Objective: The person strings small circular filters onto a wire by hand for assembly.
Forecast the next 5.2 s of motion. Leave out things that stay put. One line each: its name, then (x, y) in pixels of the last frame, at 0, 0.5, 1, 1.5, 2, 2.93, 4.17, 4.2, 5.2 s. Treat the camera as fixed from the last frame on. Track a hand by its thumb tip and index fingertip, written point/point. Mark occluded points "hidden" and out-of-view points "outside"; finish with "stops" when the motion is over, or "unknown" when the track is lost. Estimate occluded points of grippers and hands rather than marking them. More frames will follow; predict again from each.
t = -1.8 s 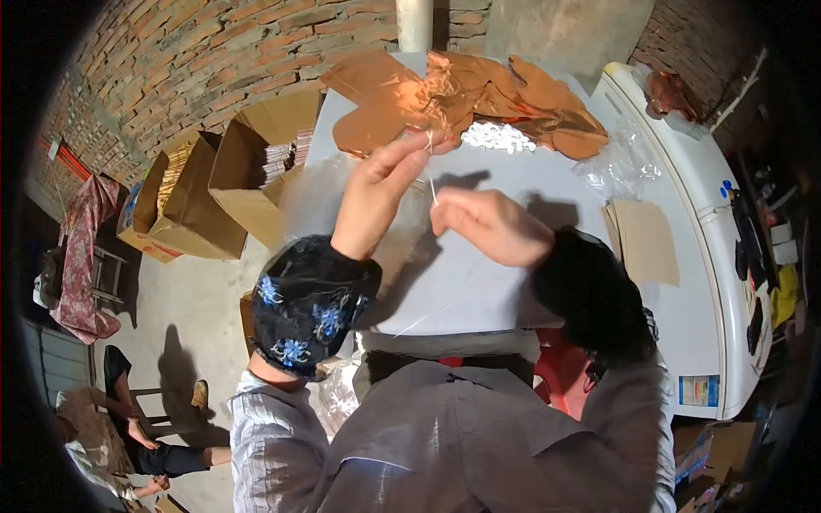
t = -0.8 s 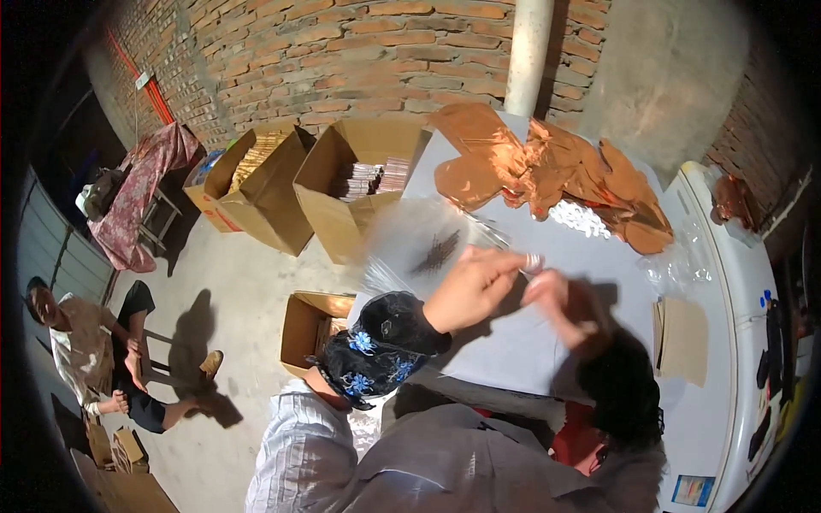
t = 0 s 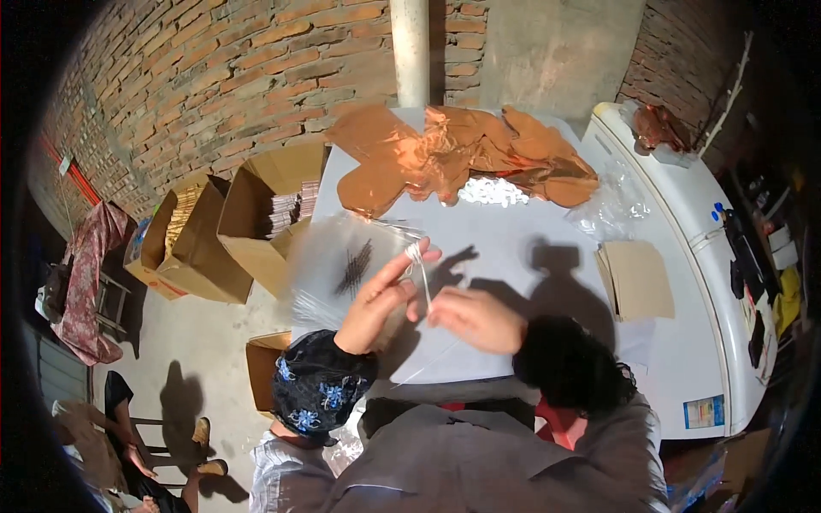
white string: (417, 258) (421, 282) (429, 298) (417, 262) (434, 294) (404, 277) hidden hidden (456, 315)
left hand: (411, 288)/(428, 253) (416, 302)/(441, 280) (407, 298)/(425, 300) (389, 253)/(434, 258) (409, 275)/(440, 292) (405, 287)/(421, 274) (438, 341)/(455, 360) (441, 346)/(456, 364) (446, 291)/(448, 296)
right hand: (438, 318)/(436, 317) (452, 276)/(449, 278) (437, 288)/(436, 290) (436, 301)/(437, 294) (443, 277)/(441, 277) (438, 289)/(436, 299) (457, 361)/(458, 353) (458, 364)/(460, 356) (463, 330)/(458, 304)

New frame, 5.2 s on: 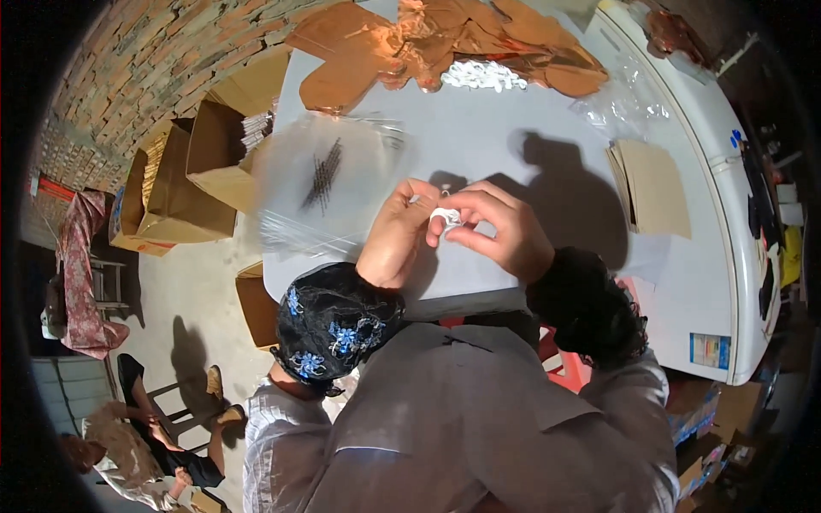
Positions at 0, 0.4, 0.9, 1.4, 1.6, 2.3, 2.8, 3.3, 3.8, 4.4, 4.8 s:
white string: (445, 218) (453, 206) (439, 195) (445, 200) (449, 201) (453, 193) (465, 178) (479, 155) (500, 131) (452, 99) hidden
left hand: (432, 189)/(435, 195) (427, 198)/(443, 191) (406, 189)/(439, 168) (422, 181)/(446, 191) (435, 193)/(440, 194) (404, 148)/(441, 168) (460, 181)/(459, 181) (472, 158)/(468, 156) (496, 123)/(493, 127) (446, 129)/(452, 119) (362, 163)/(373, 155)
right hand: (456, 237)/(447, 204) (477, 199)/(474, 195) (466, 185)/(463, 182) (462, 187)/(454, 181) (464, 198)/(460, 195) (462, 187)/(457, 181) (474, 178)/(472, 170) (484, 151)/(480, 149) (505, 136)/(504, 130) (459, 103)/(466, 98) (454, 85)/(456, 80)

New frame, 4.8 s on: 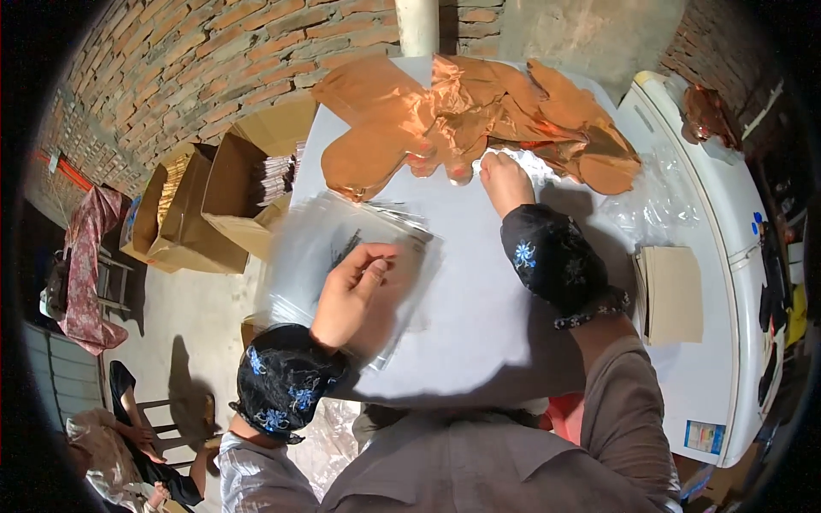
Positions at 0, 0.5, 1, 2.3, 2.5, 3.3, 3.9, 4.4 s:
white string: hidden hidden hidden (473, 374) (469, 331) (414, 316) (416, 305) (393, 325)
left hand: (385, 266)/(396, 256) (418, 422)/(431, 411) (427, 393)/(439, 374) (471, 338)/(516, 362) (465, 313)/(488, 323) (344, 295)/(351, 261) (399, 324)/(416, 320) (364, 259)/(377, 236)
right hand: (487, 171)/(489, 165) (495, 430)/(489, 422) (493, 394)/(488, 387) (506, 361)/(498, 351) (497, 298)/(471, 293) (441, 306)/(443, 314) (436, 298)/(438, 307) (393, 374)/(393, 376)

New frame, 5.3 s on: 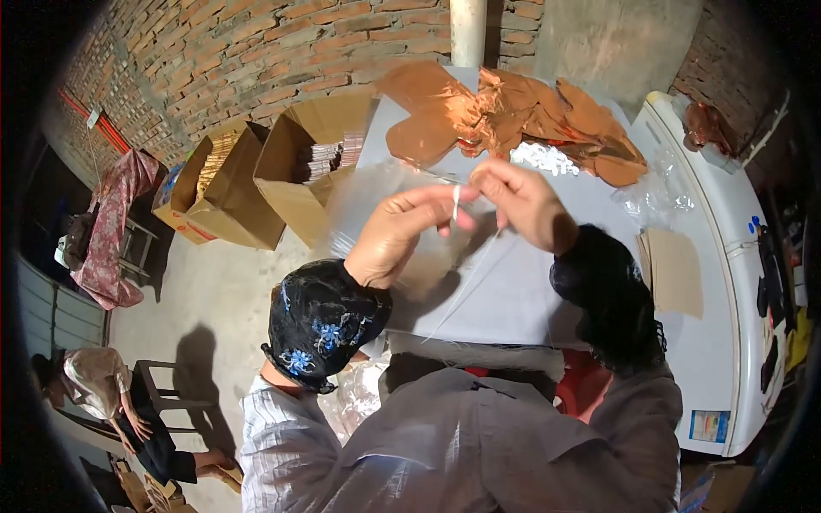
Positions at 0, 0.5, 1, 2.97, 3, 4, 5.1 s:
white string: (457, 203) (454, 190) (459, 194) (480, 214) (480, 205) (480, 210) (485, 241)
left hand: (455, 213)/(477, 203) (425, 197)/(450, 160) (426, 211)/(458, 172) (445, 184)/(473, 205) (445, 180)/(478, 203) (431, 195)/(487, 207) (483, 254)/(488, 255)
right hand: (479, 186)/(471, 200) (464, 234)/(462, 242) (495, 153)/(483, 164) (497, 198)/(492, 206) (498, 202)/(494, 210) (495, 253)/(493, 257) (504, 252)/(488, 227)

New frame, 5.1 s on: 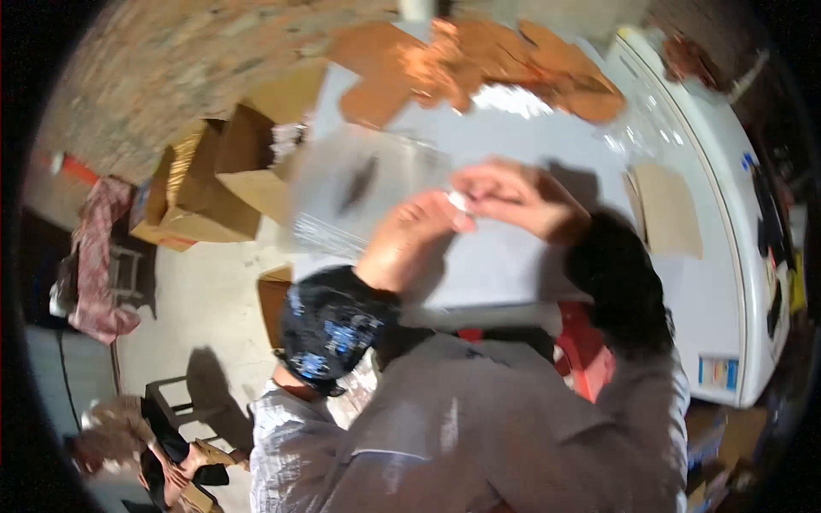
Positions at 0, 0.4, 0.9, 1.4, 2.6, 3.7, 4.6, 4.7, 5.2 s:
white string: (458, 200) (485, 231) (491, 216) (492, 231) hidden hidden hidden hidden hidden
left hand: (457, 215)/(464, 216) (479, 232)/(478, 227) (480, 201)/(485, 195) (486, 220)/(498, 219) (484, 205)/(491, 217) (408, 166)/(409, 139) (455, 319)/(452, 309) (459, 316)/(457, 301) (455, 321)/(458, 306)
right hand: (481, 210)/(460, 184) (498, 222)/(488, 218) (500, 216)/(502, 213) (509, 219)/(508, 218) (505, 222)/(504, 217) (523, 108)/(525, 105) (505, 305)/(504, 302) (496, 312)/(496, 308) (496, 310)/(496, 303)

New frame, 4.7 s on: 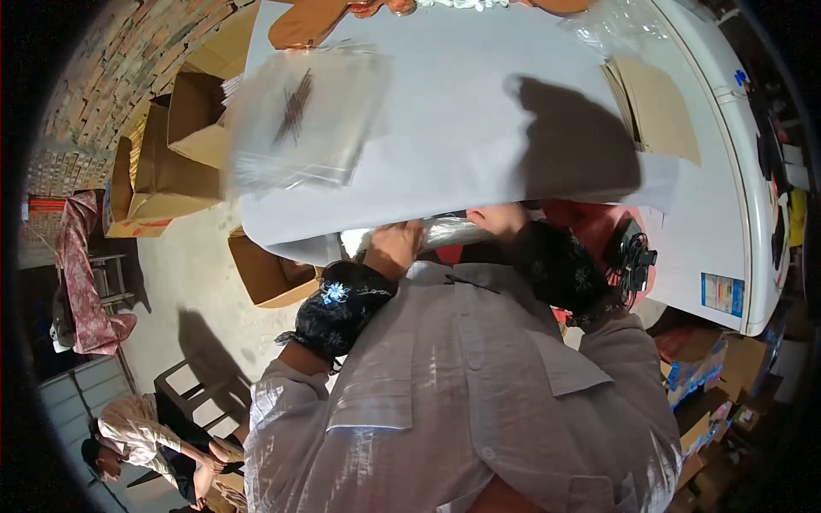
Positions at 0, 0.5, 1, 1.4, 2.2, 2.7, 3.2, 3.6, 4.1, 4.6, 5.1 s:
white string: hidden hidden hidden (415, 13) (368, 23) (369, 13) (383, 0) (339, 34) (372, 56) (344, 38) (355, 9)
left hand: (424, 231)/(420, 215) (419, 238)/(421, 219) (423, 199)/(426, 182) outside/(409, 6) outside/(400, 17) (334, 20)/(365, 24) (357, 0)/outside (319, 33)/(347, 9) (333, 58)/(387, 51) (297, 51)/(352, 33) (267, 16)/(374, 3)
right hand: (467, 221)/(467, 217) (467, 220)/(466, 212) (474, 187)/(467, 185) outside/(388, 18) outside/(400, 4) (386, 13)/(387, 30) (409, 38)/(408, 52) (384, 96)/(397, 108) outside/(416, 33) (388, 52)/(388, 70) (398, 81)/(404, 82)

